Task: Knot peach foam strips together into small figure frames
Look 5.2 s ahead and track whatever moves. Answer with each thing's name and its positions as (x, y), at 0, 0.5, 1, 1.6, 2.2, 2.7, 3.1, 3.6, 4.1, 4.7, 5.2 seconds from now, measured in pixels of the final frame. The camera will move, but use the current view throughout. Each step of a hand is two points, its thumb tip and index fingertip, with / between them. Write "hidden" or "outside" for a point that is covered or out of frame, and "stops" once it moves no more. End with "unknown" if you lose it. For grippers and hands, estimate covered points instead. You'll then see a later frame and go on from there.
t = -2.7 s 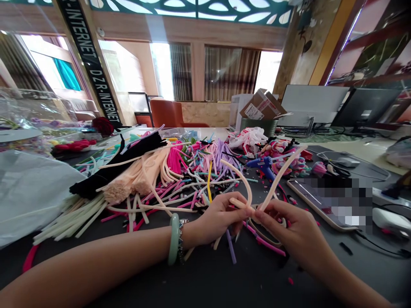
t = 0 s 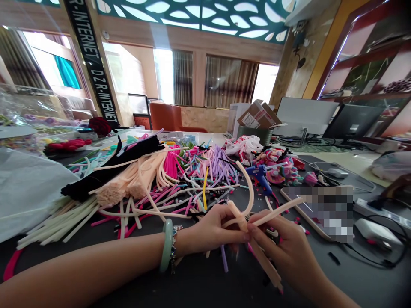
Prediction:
knotted bundle of peach foam strips: (245, 225) (245, 223) (247, 224) (244, 224) (245, 226) (247, 226) (248, 227) (249, 222) (249, 215) (248, 213) (241, 211)
left hand: (254, 238)/(248, 234) (252, 231)/(246, 226) (252, 231)/(246, 226) (250, 230)/(245, 226) (252, 236)/(246, 228) (254, 236)/(247, 231) (255, 237)/(249, 233) (253, 231)/(246, 219) (233, 213)/(224, 190) (233, 202)/(236, 212) (242, 213)/(243, 212)
right hand: (250, 225)/(246, 229) (251, 224)/(250, 225) (255, 219)/(255, 224) (253, 216)/(254, 218) (254, 215)/(252, 218) (257, 214)/(255, 217) (258, 213)/(256, 216) (260, 218)/(260, 220) (267, 226)/(261, 226) (269, 228)/(263, 227) (259, 229)/(249, 227)

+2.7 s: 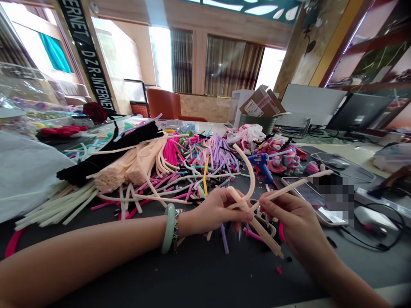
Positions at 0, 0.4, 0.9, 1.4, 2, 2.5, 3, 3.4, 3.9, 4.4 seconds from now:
knotted bundle of peach foam strips: (249, 210) (250, 211) (251, 207) (251, 200) (251, 198) (244, 196) (241, 194) (247, 200) (246, 201) (254, 211)
left hand: (257, 220)/(249, 215) (258, 221)/(251, 217) (256, 215)/(248, 204) (234, 199)/(226, 176) (235, 187)/(238, 198) (245, 198)/(245, 198) (243, 197)/(242, 209) (247, 204)/(243, 214) (247, 206)/(235, 216) (255, 222)/(251, 232)
right hand: (260, 199)/(257, 202) (261, 198)/(258, 202) (263, 203)/(262, 205) (271, 210)/(265, 210) (272, 212)/(268, 211) (261, 214)/(252, 212) (272, 202)/(263, 193) (249, 218)/(248, 223) (251, 212)/(249, 222) (260, 205)/(256, 213)

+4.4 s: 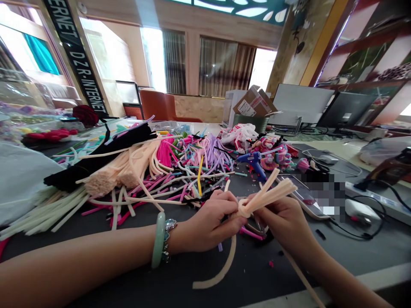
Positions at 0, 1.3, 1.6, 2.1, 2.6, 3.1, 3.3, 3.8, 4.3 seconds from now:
left hand: (245, 219)/(242, 229) (245, 213)/(237, 225) (242, 210)/(236, 226) (242, 214)/(241, 230) (245, 214)/(243, 233) (239, 203)/(234, 207) (238, 203)/(235, 198) (240, 206)/(243, 208) (245, 209)/(245, 211)
right hand: (250, 202)/(247, 210) (247, 204)/(241, 197) (251, 208)/(249, 198) (246, 215)/(241, 205) (246, 215)/(243, 212) (246, 211)/(247, 217) (246, 211)/(246, 218) (247, 211)/(244, 209) (245, 212)/(241, 210)

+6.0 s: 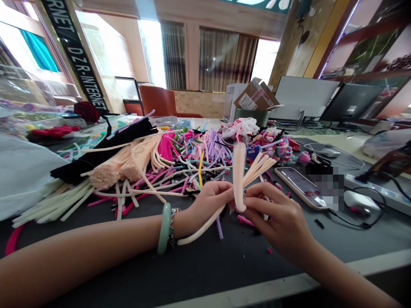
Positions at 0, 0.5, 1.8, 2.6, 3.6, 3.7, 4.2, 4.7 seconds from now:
knotted bundle of peach foam strips: (239, 192) (235, 190) (236, 193) (250, 201) (217, 176) (219, 175) (227, 174) (237, 182)
blue hot glue gun: (253, 152) (253, 152) (253, 152) (253, 152) (253, 153) (252, 153) (254, 148) (326, 131)
left hand: (243, 189)/(241, 199) (240, 189)/(234, 200) (241, 189)/(235, 200) (245, 194)/(239, 215) (220, 168)/(224, 178) (221, 168)/(223, 180) (229, 173)/(226, 179) (239, 188)/(235, 186)
right hand: (245, 207)/(238, 207) (244, 212)/(238, 218) (247, 214)/(237, 219) (257, 200)/(253, 211) (253, 162)/(256, 157) (253, 162)/(256, 157) (255, 154)/(259, 152) (309, 143)/(311, 148)

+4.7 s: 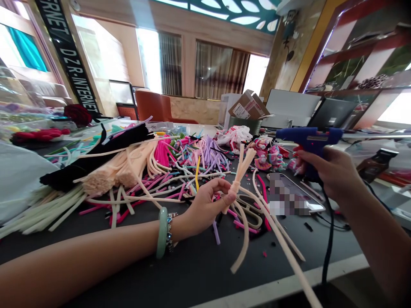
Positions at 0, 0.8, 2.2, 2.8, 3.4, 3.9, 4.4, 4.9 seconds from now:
knotted bundle of peach foam strips: (234, 188) (241, 194) (243, 196) stops
blue hot glue gun: (311, 142) (303, 191) (304, 193) (300, 193) (300, 195) (297, 201) (321, 191) (288, 148)
left hand: (236, 193)/(232, 191) (237, 193)/(236, 195) (242, 196)/(238, 197) stops
right hand: (297, 152)/(298, 157) (291, 208)/(291, 193) (287, 209)/(294, 192) (287, 207)/(293, 191) (286, 207)/(294, 191) (285, 211)/(291, 202) (297, 208)/(300, 197) (270, 159)/(275, 166)

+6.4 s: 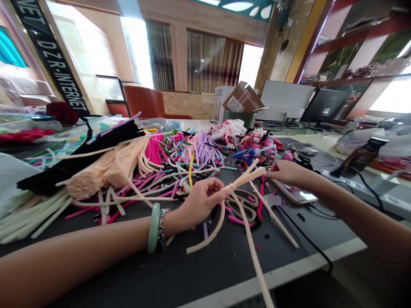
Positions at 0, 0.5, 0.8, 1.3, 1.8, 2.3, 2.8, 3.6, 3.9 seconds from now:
knotted bundle of peach foam strips: (230, 188) (232, 190) (232, 191) (233, 191) (233, 192) (238, 197) (241, 201) (243, 204) (241, 206)
left hand: (232, 190)/(226, 195) (232, 190)/(227, 196) (234, 192)/(228, 196) (235, 194)/(230, 195) (235, 194)/(228, 198) (239, 197)/(227, 201) (240, 202)/(231, 206) (244, 216)/(232, 206) (241, 212)/(227, 209)
right hand: (262, 175)/(273, 177) (243, 227)/(231, 225) (246, 198)/(243, 203) (241, 193)/(248, 201) (241, 193)/(248, 203) (240, 191)/(243, 201) (242, 194)/(241, 196) (246, 197)/(247, 197) (243, 201)/(244, 199)

